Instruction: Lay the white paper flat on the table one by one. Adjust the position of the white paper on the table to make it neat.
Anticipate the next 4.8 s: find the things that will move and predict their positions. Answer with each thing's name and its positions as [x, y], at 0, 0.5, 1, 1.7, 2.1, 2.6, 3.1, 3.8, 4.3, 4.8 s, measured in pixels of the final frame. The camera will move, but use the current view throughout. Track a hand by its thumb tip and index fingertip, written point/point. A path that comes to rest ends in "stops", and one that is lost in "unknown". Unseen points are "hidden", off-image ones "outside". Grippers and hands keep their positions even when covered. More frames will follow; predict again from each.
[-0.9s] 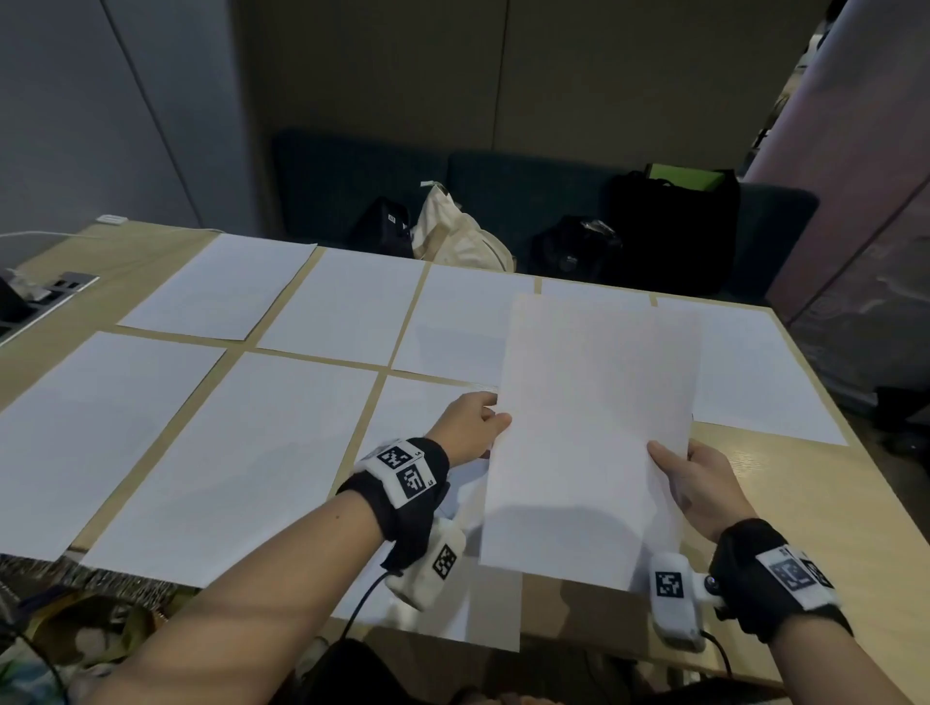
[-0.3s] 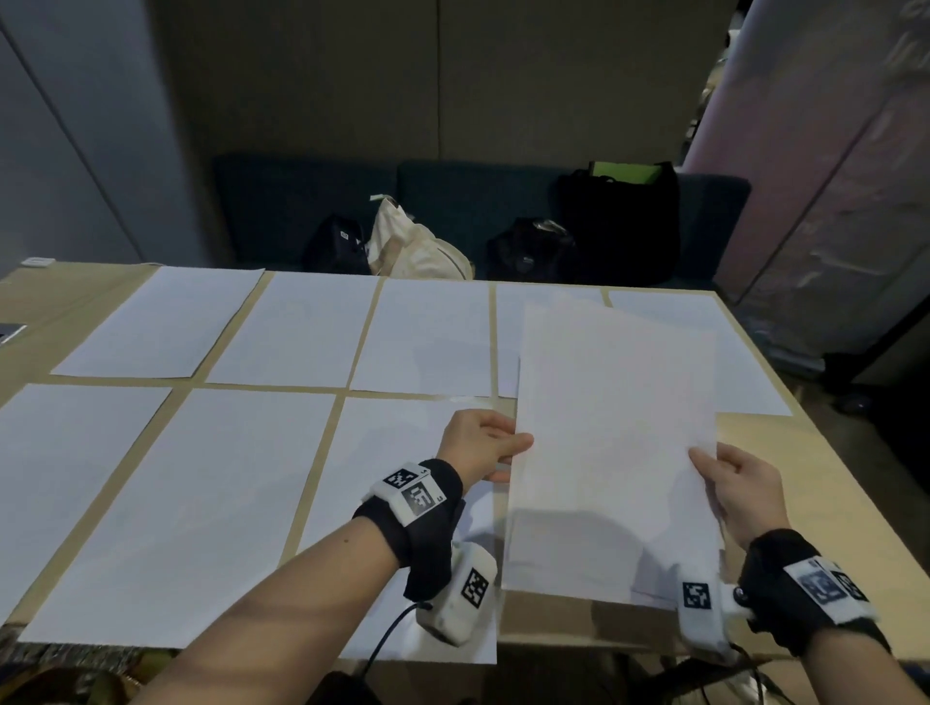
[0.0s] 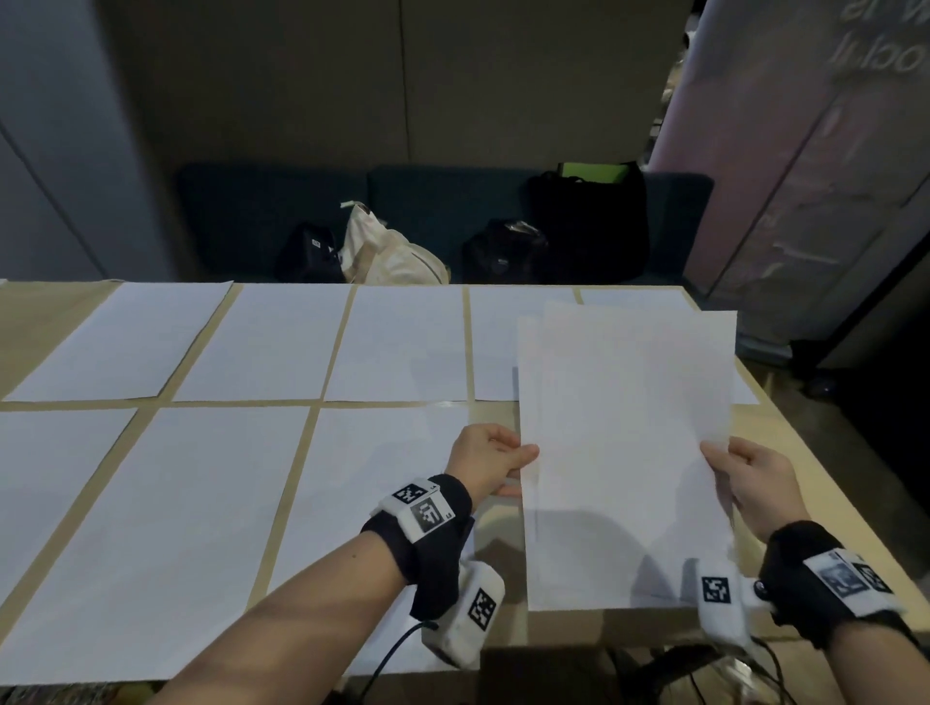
white paper sheet: [634, 454] [722, 522] [719, 522] [759, 531] [751, 532] [747, 530] stops
left hand: [537, 445]/[522, 445] [490, 500]/[499, 470] [498, 501]/[494, 470] [550, 580]/[560, 494] [548, 579]/[558, 493] [548, 576]/[560, 495] [548, 573]/[561, 495] [550, 569]/[557, 491] stops
right hand: [702, 446]/[696, 443] [793, 509]/[794, 522] [794, 505]/[813, 492] [700, 522]/[708, 477] [693, 525]/[702, 479] stops

